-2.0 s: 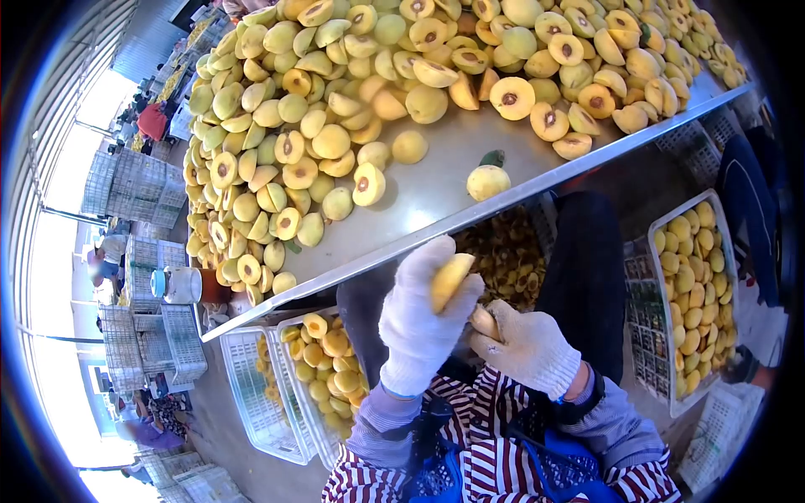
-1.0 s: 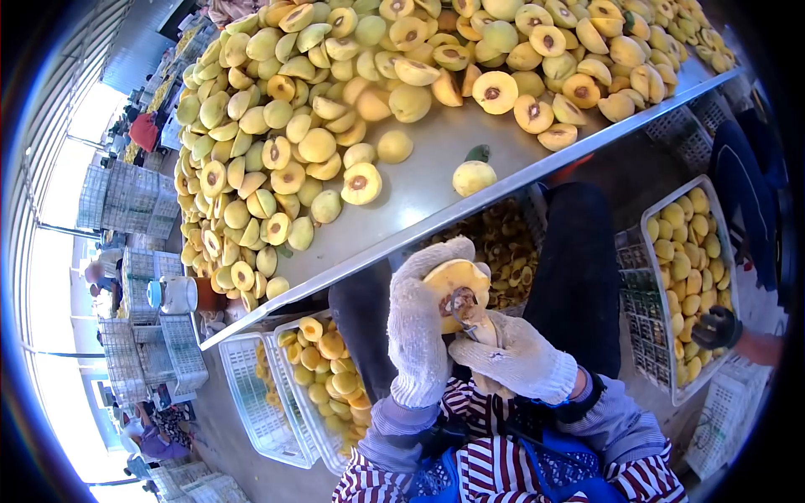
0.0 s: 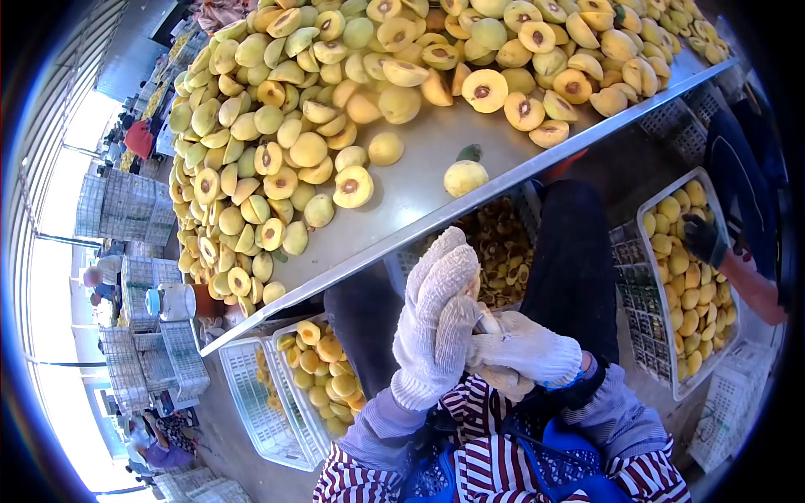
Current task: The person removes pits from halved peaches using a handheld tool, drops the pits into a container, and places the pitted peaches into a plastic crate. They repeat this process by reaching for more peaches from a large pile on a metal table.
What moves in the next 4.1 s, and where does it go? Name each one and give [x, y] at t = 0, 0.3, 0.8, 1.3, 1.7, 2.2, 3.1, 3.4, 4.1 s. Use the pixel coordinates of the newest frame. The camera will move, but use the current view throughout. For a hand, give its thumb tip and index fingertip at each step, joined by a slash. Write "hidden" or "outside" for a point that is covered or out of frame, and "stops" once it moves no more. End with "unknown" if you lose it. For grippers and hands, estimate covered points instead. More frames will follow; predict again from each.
metal loop pitting tool: [485, 322] [487, 333] [493, 335] [481, 341] [456, 320] [463, 300] [468, 311] [473, 314] [512, 278]
yellow peach half: [472, 289] [488, 292] [503, 304] [427, 292] hidden hidden hidden hidden hidden
yellow peach half: [351, 158] [351, 158] [351, 158] [351, 158] [351, 158] [384, 181] [437, 278] [445, 289] [446, 295]
yellow-green peach half: [352, 187] [352, 187] [352, 187] [352, 187] [352, 187] [380, 225] [361, 225] stops
left hand: [470, 302]/[464, 259] [486, 309]/[483, 263] [480, 308]/[496, 264] [382, 258]/[421, 241] [324, 291]/[317, 275] [396, 197]/[377, 169] [390, 254]/[434, 236] [391, 265]/[440, 240] [452, 297]/[440, 267]
right hand: [464, 348]/[476, 364] [475, 360]/[490, 383] [499, 360]/[492, 384] [479, 386]/[483, 394] [455, 358]/[465, 367] [455, 331]/[466, 345] [455, 344]/[459, 319] [454, 342]/[466, 326] [479, 310]/[484, 291]

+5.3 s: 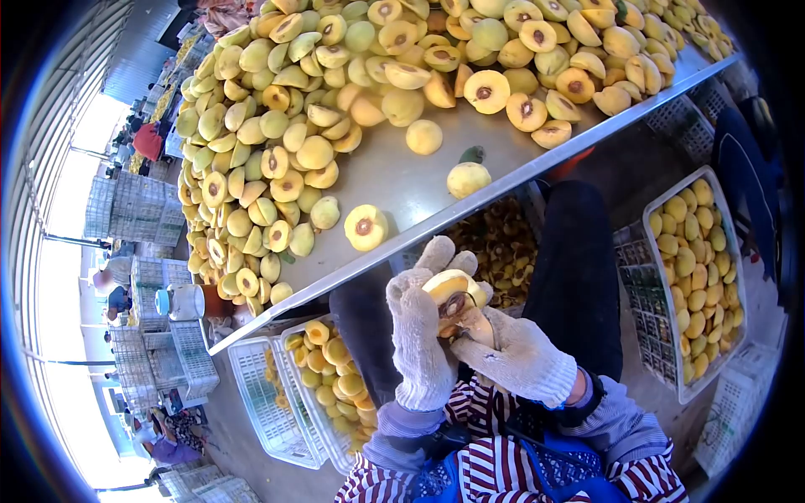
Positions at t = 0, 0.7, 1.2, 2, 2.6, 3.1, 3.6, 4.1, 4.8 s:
metal loop pitting tool: [474, 322] [496, 327] [493, 350] [461, 334] [470, 299] [482, 309] [490, 316] [491, 322] [481, 349]
yellow peach half: [453, 299] [489, 306] [513, 313] hidden hidden hidden hidden hidden hidden
yellow-green peach half: [366, 228] [366, 228] [366, 228] [366, 228] [436, 266] [470, 274] [489, 279] [501, 284] [448, 300]
left hand: [411, 297]/[432, 266] [479, 317]/[484, 286] [494, 312]/[513, 280] [344, 262]/[319, 245] [409, 239]/[417, 221] [452, 295]/[446, 252] [484, 267]/[482, 244] [500, 267]/[494, 244] [407, 257]/[444, 246]
right hand: [455, 350]/[460, 328] [474, 359]/[484, 369] [499, 355]/[491, 395] [457, 379]/[466, 386] [446, 328]/[450, 329] [458, 339]/[463, 346] [472, 343]/[482, 362] [493, 340]/[503, 369] [475, 385]/[472, 397]

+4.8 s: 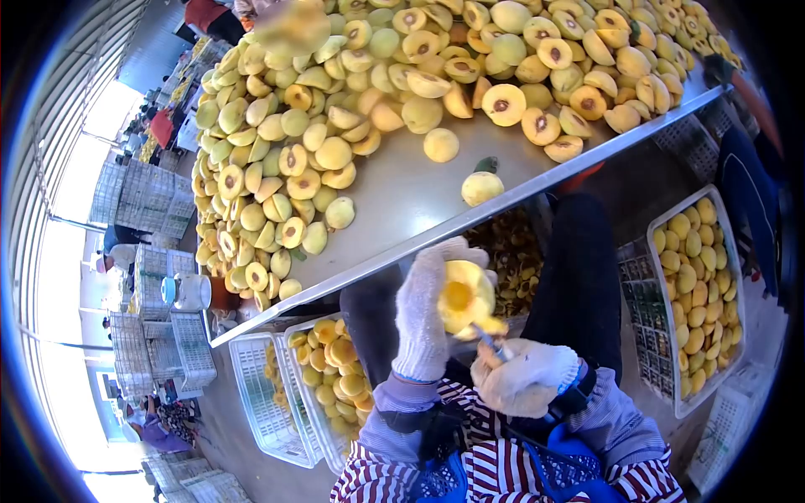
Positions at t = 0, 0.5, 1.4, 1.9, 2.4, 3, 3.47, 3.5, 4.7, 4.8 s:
metal loop pitting tool: [491, 347] [484, 316] [489, 303] [479, 326] [442, 355] [400, 375] [415, 411] [417, 411] [488, 348] [492, 335]
pale yellow peach half with leaf: [482, 189] [482, 189] [434, 259] [411, 286] [368, 339] [365, 368] [394, 401] [399, 399] [468, 299] [449, 299]
left hand: [427, 255]/[460, 248] [411, 262]/[402, 239] [442, 254]/[451, 205] [429, 296]/[421, 261] [318, 322]/[370, 290] [322, 364]/[362, 321] [366, 401]/[396, 358] [373, 402]/[403, 358] [424, 255]/[484, 251] [405, 258]/[456, 250]
right hand: [484, 381]/[480, 394] [474, 352]/[478, 367] [479, 329]/[482, 325] [468, 337]/[463, 331] [422, 381]/[431, 365] [381, 401]/[395, 394] [409, 432]/[424, 447] [412, 433]/[428, 449] [485, 362]/[491, 398] [495, 361]/[496, 386]

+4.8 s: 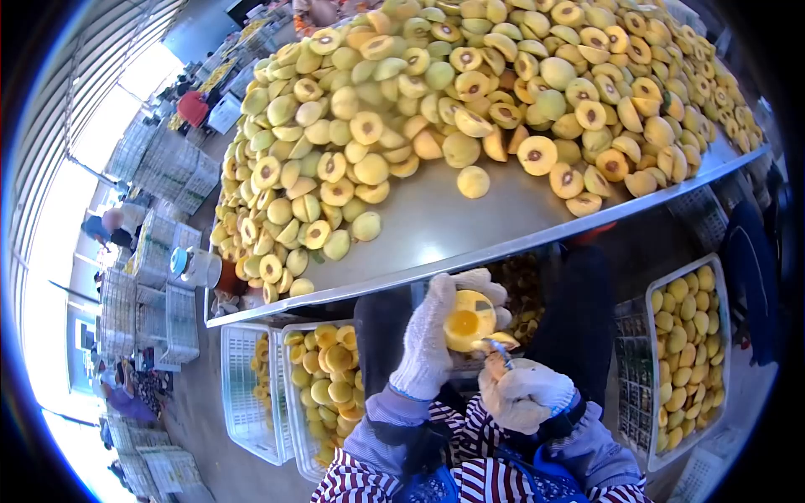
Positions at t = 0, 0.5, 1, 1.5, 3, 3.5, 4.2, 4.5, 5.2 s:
metal loop pitting tool: [498, 358] [475, 349] [459, 327] [471, 327] [462, 334] [446, 349] [384, 377] [422, 375] [454, 366]
pale yellow peach half: hidden hidden hidden hidden hidden hidden [366, 256] [369, 253] [426, 348]
left hand: [439, 276]/[480, 278] [329, 299]/[322, 288] [348, 192]/[331, 175] [389, 192]/[378, 176] [390, 256]/[383, 247] [374, 258]/[361, 241] [370, 262]/[359, 261] [378, 258]/[363, 247] [396, 329]/[429, 312]
right hand: [498, 381]/[494, 405] [471, 372]/[473, 393] [458, 342]/[457, 366] [469, 345]/[468, 368] [464, 346]/[464, 368] [448, 358]/[451, 379] [389, 388]/[399, 410] [418, 395]/[425, 409] [439, 383]/[436, 383]

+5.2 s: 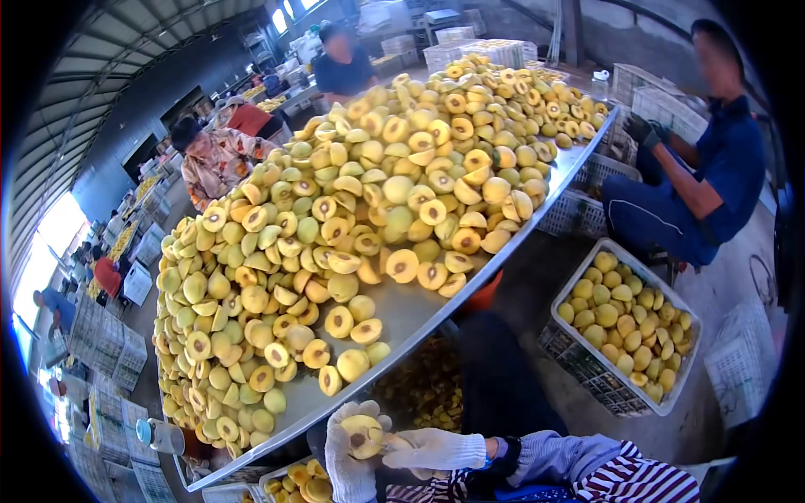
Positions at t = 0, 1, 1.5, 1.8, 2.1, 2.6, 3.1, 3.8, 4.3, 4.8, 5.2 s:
metal loop pitting tool: [391, 443] [400, 436] [406, 433] [407, 431] [403, 431] [408, 433] [417, 432] [430, 429] [425, 433] [401, 425] [400, 416]
pale yellow peach half: [361, 436] [374, 420] [365, 419] [374, 422] [372, 415] [401, 407] [412, 396] [402, 404] [396, 409] hidden hidden
yellow-green peach half: [330, 380] [330, 380] [330, 380] [330, 380] [330, 380] [330, 380] [330, 380] [330, 380] [330, 380] [326, 376] [370, 392]
left hand: [332, 429]/[353, 413] [344, 416]/[365, 395] [357, 417]/[354, 398] [348, 418]/[360, 401] [358, 421]/[360, 402] [384, 406]/[382, 388] [414, 399]/[401, 379] [428, 401]/[423, 381] [361, 389]/[392, 380] [335, 378]/[308, 375] [355, 376]/[353, 363]
right hand: [385, 457]/[386, 460] [387, 456]/[394, 451] [397, 453]/[406, 445] [394, 449]/[400, 434] [391, 448]/[396, 445] [402, 446]/[419, 464] [421, 427]/[449, 447] [436, 429]/[451, 445] [433, 444]/[438, 458] [396, 443]/[414, 454] [388, 432]/[393, 434]

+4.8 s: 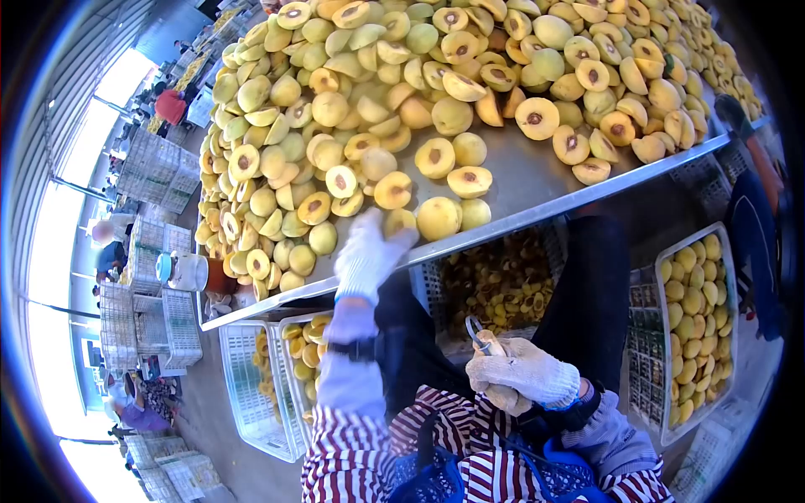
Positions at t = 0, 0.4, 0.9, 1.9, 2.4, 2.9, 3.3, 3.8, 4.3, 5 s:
metal loop pitting tool: [483, 338] [487, 325] [493, 341] [505, 355] [498, 330] [530, 287] [532, 306] [471, 348] [482, 356] [512, 348]
yellow-green peach half: [399, 225] [459, 274] [491, 310] [425, 312] hidden hidden hidden hidden hidden hidden
orange-yellow peach half: [394, 191] [394, 191] [394, 191] [394, 191] [408, 192] [473, 297] [481, 322] [436, 333] [473, 327] hidden
left hand: [410, 233]/[375, 218] [452, 247]/[449, 224] [487, 290]/[486, 270] [387, 281]/[418, 266] [411, 201]/[386, 171] [491, 302]/[486, 270] [493, 326]/[480, 291] [389, 310]/[440, 286] [448, 311]/[467, 282] [327, 314]/[315, 301]
right hand: [469, 365]/[481, 382] [467, 347]/[465, 343] [470, 358]/[468, 363] [501, 393]/[505, 405] [488, 364]/[496, 378] [499, 312]/[505, 284] [505, 326]/[505, 313] [448, 373]/[462, 358] [457, 380]/[457, 385] [509, 388]/[499, 398]

